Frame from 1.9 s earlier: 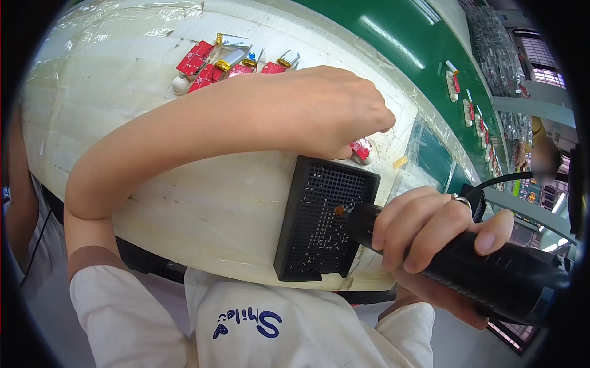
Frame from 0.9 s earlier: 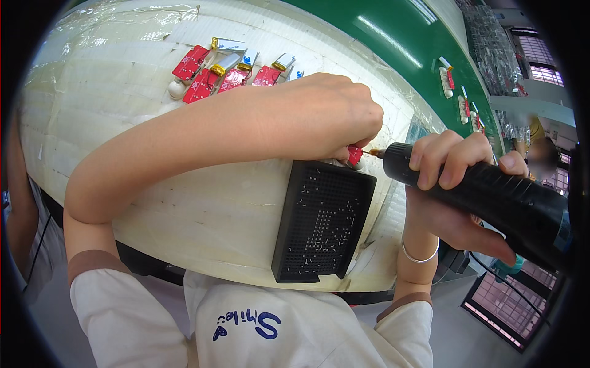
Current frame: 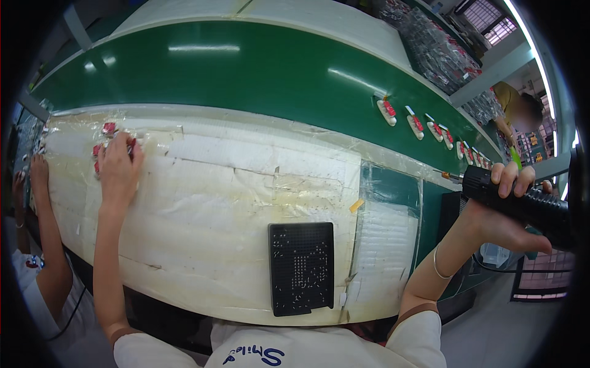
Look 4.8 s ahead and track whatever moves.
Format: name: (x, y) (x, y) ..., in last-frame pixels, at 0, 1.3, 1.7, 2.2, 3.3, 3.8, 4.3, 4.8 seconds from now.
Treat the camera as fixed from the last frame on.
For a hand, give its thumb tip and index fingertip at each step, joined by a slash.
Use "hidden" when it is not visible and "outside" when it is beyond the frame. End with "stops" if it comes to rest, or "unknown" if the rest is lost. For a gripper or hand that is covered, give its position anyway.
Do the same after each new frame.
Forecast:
black electric screwdriver: (512, 196) (540, 199) (524, 202) (420, 252) (410, 251) (387, 212) (380, 216) (396, 248)
red circuit board assembly: hidden hidden (372, 159) (316, 203) (321, 210) stops
red circuit board assembly: hidden hidden (393, 149) (319, 180) stops
left hand: (140, 147)/(133, 140) (422, 147)/(429, 135) (374, 166)/(376, 154) (310, 209)/(317, 194) (311, 212)/(322, 206) (310, 216)/(313, 208) (310, 214)/(311, 206) (303, 213)/(310, 197)
right hand: (540, 267)/(547, 182) (543, 233)/(547, 177) (545, 257)/(552, 190) (458, 310)/(424, 217) (449, 327)/(424, 222) (442, 287)/(391, 179) (431, 293)/(381, 185) (434, 308)/(397, 219)

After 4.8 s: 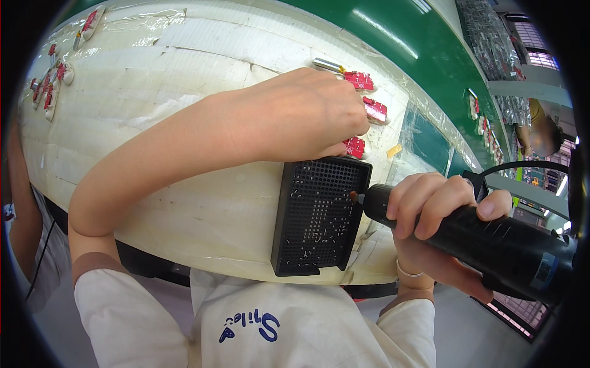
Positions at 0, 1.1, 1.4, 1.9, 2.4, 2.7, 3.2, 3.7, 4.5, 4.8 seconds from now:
black electric screwdriver: (470, 237) (477, 179) (465, 246) (472, 251) (477, 187) (473, 189) (453, 237) (445, 246) (471, 166) (486, 182)
red circuit board assembly: (354, 147) (353, 148) (312, 123) (242, 89) stops
red circuit board assembly: (373, 109) (373, 109) (368, 112) (360, 149) (361, 149) (358, 149) (345, 143) (349, 145) stops
left hand: (333, 146)/(345, 127) (334, 150)/(346, 136) (340, 119)/(365, 99) (335, 145)/(345, 135) (339, 145)/(342, 139) (337, 147)/(341, 139) (323, 140)/(347, 120) (329, 145)/(344, 128) (328, 143)/(335, 131) (329, 142)/(336, 130)
right hand: (481, 319)/(491, 205) (498, 285)/(516, 151) (476, 333)/(495, 225) (481, 344)/(518, 231) (501, 289)/(518, 151) (495, 297)/(508, 155) (468, 331)/(490, 203) (462, 341)/(475, 215) (503, 267)/(508, 121) (510, 304)/(535, 156)

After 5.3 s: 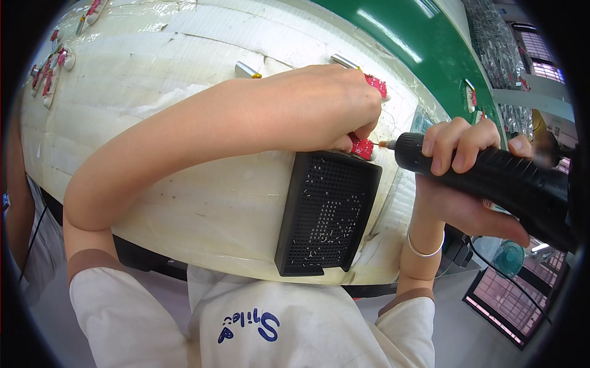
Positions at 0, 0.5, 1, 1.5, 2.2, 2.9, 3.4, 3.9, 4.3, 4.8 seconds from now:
black electric screwdriver: (489, 177) (479, 241) (462, 252) (484, 206) (478, 194) (457, 255) (457, 258) (458, 258) (459, 258) (485, 184)
red circuit board assembly: (361, 148) (263, 62) stops
red circuit board assembly: (374, 86) (374, 86) (362, 143) (363, 148) (365, 147) (328, 133) (352, 142) stops
left hand: (342, 142)/(351, 131) (299, 100)/(329, 87) (339, 135)/(351, 126) (336, 134)/(341, 130) (340, 133)/(343, 129) (316, 125)/(343, 107) (346, 158)/(357, 140) (335, 169)/(335, 164) (329, 133)/(334, 122) (328, 138)/(335, 127)
right hand: (515, 267)/(525, 144) (490, 332)/(524, 222) (461, 340)/(489, 226) (491, 321)/(534, 188) (499, 302)/(527, 173) (465, 350)/(498, 237) (466, 352)/(498, 243) (467, 342)/(487, 238) (452, 349)/(488, 241) (498, 296)/(527, 157)

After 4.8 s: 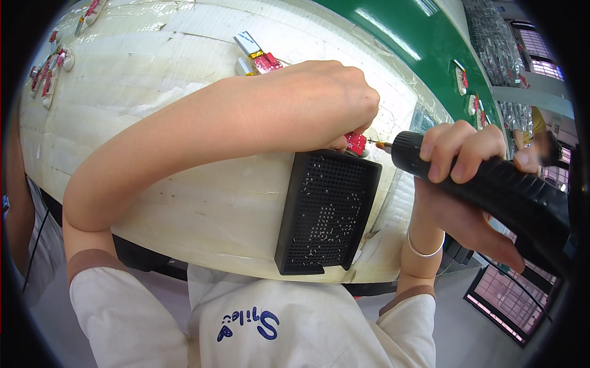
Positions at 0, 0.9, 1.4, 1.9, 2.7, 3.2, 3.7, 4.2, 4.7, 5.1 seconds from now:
black electric screwdriver: (489, 186) (496, 217) (530, 127) (429, 127) (455, 167) stops
left hand: (333, 136)/(339, 125) (355, 171)/(355, 161) (387, 89)/(400, 66) (347, 10)/(336, 5) outside outside outside outside outside outside
right hand: (499, 297)/(531, 162) (507, 319)/(548, 210) (540, 146)/(508, 97) (423, 146)/(442, 136) (196, 269)/(216, 248) (195, 227)/(203, 195) (210, 207)/(201, 181) (209, 163)/(234, 123) (201, 153)/(211, 116) (172, 238)/(163, 210)

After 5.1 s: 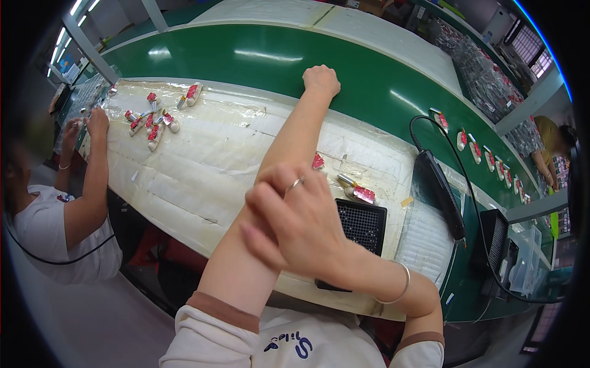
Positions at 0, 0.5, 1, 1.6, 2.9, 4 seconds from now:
black electric screwdriver: (440, 193) (440, 193) (439, 181) (511, 172) (502, 180) (465, 231)
red circuit board assembly: (363, 194) (372, 191) (225, 111) (182, 131) stops
left hand: (334, 83)/(327, 83) (371, 186)/(377, 178) (232, 120)/(230, 105) (392, 136)/(407, 123) (376, 180)/(378, 160) (353, 303)/(371, 265)
right hand: (255, 222)/(258, 202) (295, 238)/(305, 226) (439, 188)/(456, 181) (512, 165)/(501, 160) (563, 202)/(525, 127) (486, 285)/(472, 175)

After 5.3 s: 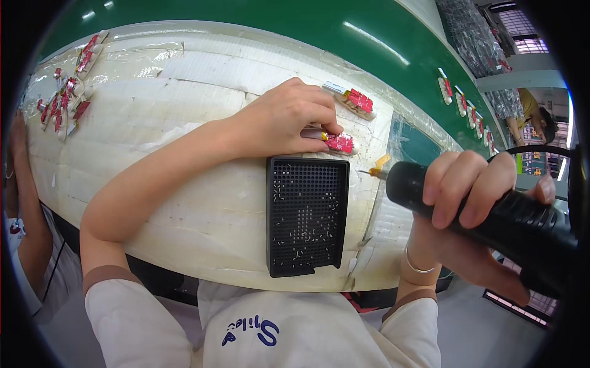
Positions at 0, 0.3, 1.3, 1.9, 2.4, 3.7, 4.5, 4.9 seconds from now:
black electric screwdriver: (484, 213) (457, 153) (450, 216) (471, 208) (470, 142) (466, 189) (456, 132) (455, 168)
red circuit board assembly: (338, 144) (333, 138) (332, 142) (336, 139) (337, 137) (258, 80) stops
red circuit board assembly: (358, 101) (358, 101) (358, 101) (358, 101) (358, 101) (352, 141) (353, 138) (349, 133)
left hand: (318, 148)/(331, 132) (325, 145)/(327, 135) (326, 148)/(330, 134) (325, 147)/(332, 134) (324, 148)/(331, 134) (333, 143)/(339, 135) (337, 141)/(340, 131) (337, 137)/(351, 118)
right hand: (500, 331)/(554, 191) (488, 266)/(489, 92) (481, 316)/(490, 176) (500, 325)/(525, 179) (512, 231)/(494, 92) (507, 304)/(509, 141) (510, 248)/(477, 88) (503, 268)/(474, 125)

